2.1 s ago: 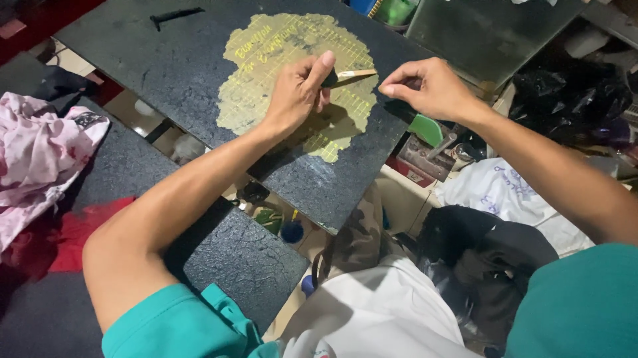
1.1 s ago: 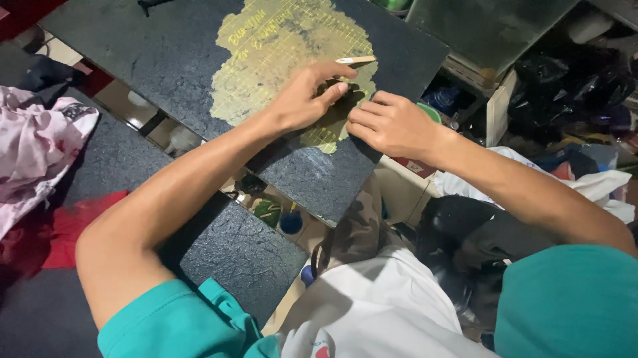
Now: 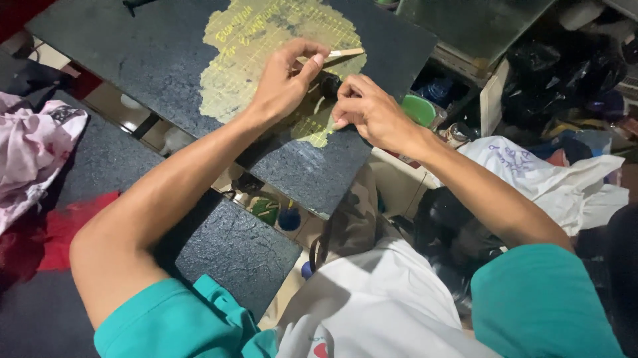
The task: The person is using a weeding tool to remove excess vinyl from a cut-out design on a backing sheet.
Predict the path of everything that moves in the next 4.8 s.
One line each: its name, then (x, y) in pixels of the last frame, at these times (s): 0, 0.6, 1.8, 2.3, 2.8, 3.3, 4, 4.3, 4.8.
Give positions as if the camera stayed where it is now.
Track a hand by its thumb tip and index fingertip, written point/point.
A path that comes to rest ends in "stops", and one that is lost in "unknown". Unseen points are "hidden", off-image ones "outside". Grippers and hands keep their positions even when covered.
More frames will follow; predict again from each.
black ball of peeled scraps: (330, 86) (330, 86) (330, 86) (330, 86) (330, 86) (334, 81) (337, 75) (337, 76) (343, 77)
left hand: (320, 57)/(328, 54) (321, 60)/(329, 56) (322, 64)/(328, 59) (322, 66)/(329, 60) (343, 96)/(338, 71) (342, 90)/(344, 73) (345, 93)/(351, 56) (344, 91)/(346, 51) (350, 88)/(354, 53)
right hand: (346, 115)/(342, 127) (348, 108)/(343, 121) (345, 124)/(338, 118) (349, 116)/(359, 123) (358, 101)/(373, 105) (378, 76)/(377, 104) (335, 81)/(352, 109) (332, 78)/(358, 82) (350, 71)/(352, 63)

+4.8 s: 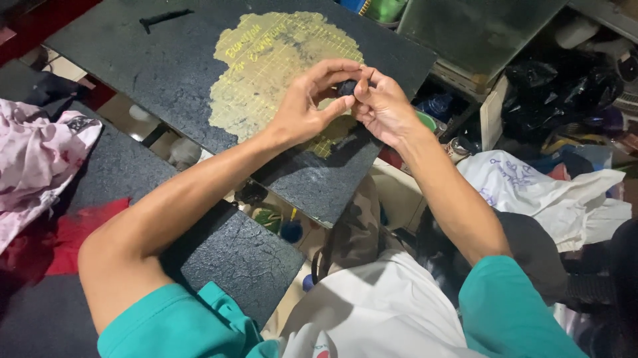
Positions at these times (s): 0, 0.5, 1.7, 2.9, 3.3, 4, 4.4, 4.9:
black ball of peeled scraps: (348, 89) (349, 97) (339, 107) (334, 109) stops
left hand: (355, 100)/(359, 67) (360, 101)/(368, 84) (346, 95)/(347, 88) (310, 128)/(315, 122) (273, 108)/(279, 91) (301, 224)/(318, 136) (314, 220)/(328, 162) (297, 180)/(294, 129)
right hand: (355, 84)/(356, 77) (373, 82)/(370, 86) (354, 186)/(343, 125) (328, 244)/(317, 173) (329, 221)/(323, 173) (330, 227)/(331, 157) (339, 185)/(334, 184) (342, 184)/(338, 176)

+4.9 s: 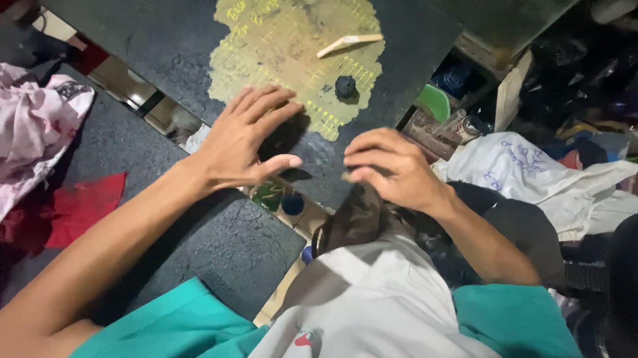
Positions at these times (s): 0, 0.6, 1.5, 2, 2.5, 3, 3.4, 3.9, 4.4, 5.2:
left hand: (301, 165)/(300, 109) (306, 153)/(304, 111) (303, 147)/(303, 108) (303, 146)/(296, 119) stops
right hand: (349, 172)/(345, 163) (350, 138)/(337, 129) (355, 113)/(346, 121) (348, 110)/(349, 120) (341, 123)/(355, 122) (354, 105)/(354, 113) (348, 119)/(347, 124) (354, 111)/(350, 118) (339, 113)/(345, 117) (341, 116)/(344, 124)

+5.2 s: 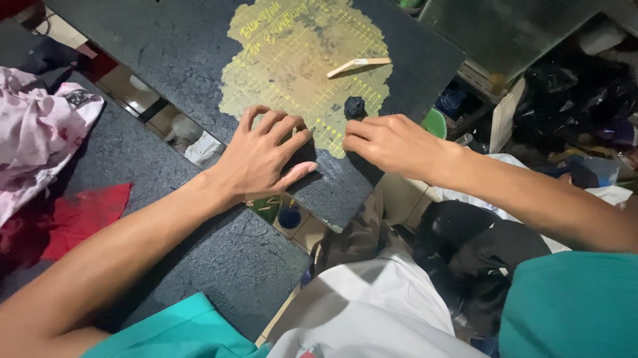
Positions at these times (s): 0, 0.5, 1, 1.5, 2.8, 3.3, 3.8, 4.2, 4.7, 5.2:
right hand: (351, 138)/(353, 145) (351, 143)/(349, 145) (356, 140)/(356, 147) (363, 139)/(354, 146) (359, 145)/(350, 143) (356, 134)/(357, 147) (354, 149)/(352, 148) (354, 142)/(357, 149) (350, 152)/(345, 149) (353, 147)/(354, 153)

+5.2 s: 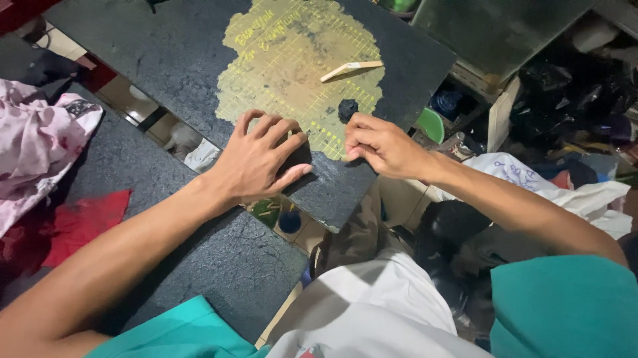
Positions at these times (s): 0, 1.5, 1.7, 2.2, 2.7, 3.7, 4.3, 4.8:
black ball of peeled scraps: (348, 109) (348, 109) (348, 109) (354, 94) (352, 85) (349, 81) (344, 83) hidden
left hand: (309, 167)/(303, 142) (316, 149)/(313, 128) (366, 131)/(351, 92) (361, 104)/(367, 72) (360, 94)/(366, 67) (359, 96)/(360, 62) (348, 88)/(358, 59) (349, 110)/(360, 91)
right hand: (345, 149)/(347, 155) (379, 104)/(390, 109) (383, 96)/(387, 100) (391, 86)/(391, 76) (382, 83)/(383, 79) (360, 78)/(351, 74) (371, 94)/(348, 73) (364, 33)/(357, 24)

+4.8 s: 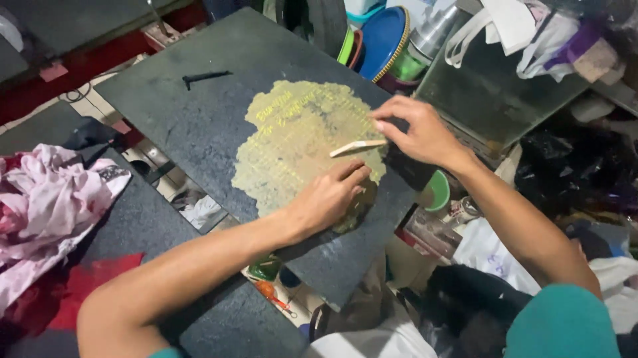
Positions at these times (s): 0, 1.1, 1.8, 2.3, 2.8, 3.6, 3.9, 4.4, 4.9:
left hand: (358, 190)/(370, 173) (310, 64)/(309, 65) (311, 64)/(310, 68) (311, 68)/(312, 71) (313, 67)/(313, 70) (308, 66)/(315, 64) (318, 72)/(318, 68) (312, 67)/(316, 64) (319, 76)/(316, 67)
right hand: (375, 125)/(370, 117) (340, 70)/(336, 76) (320, 78)/(329, 82) (326, 72)/(335, 79) (323, 73)/(333, 79) (324, 73)/(333, 80) (323, 69)/(336, 76) (320, 72)/(328, 77) (319, 66)/(330, 74)

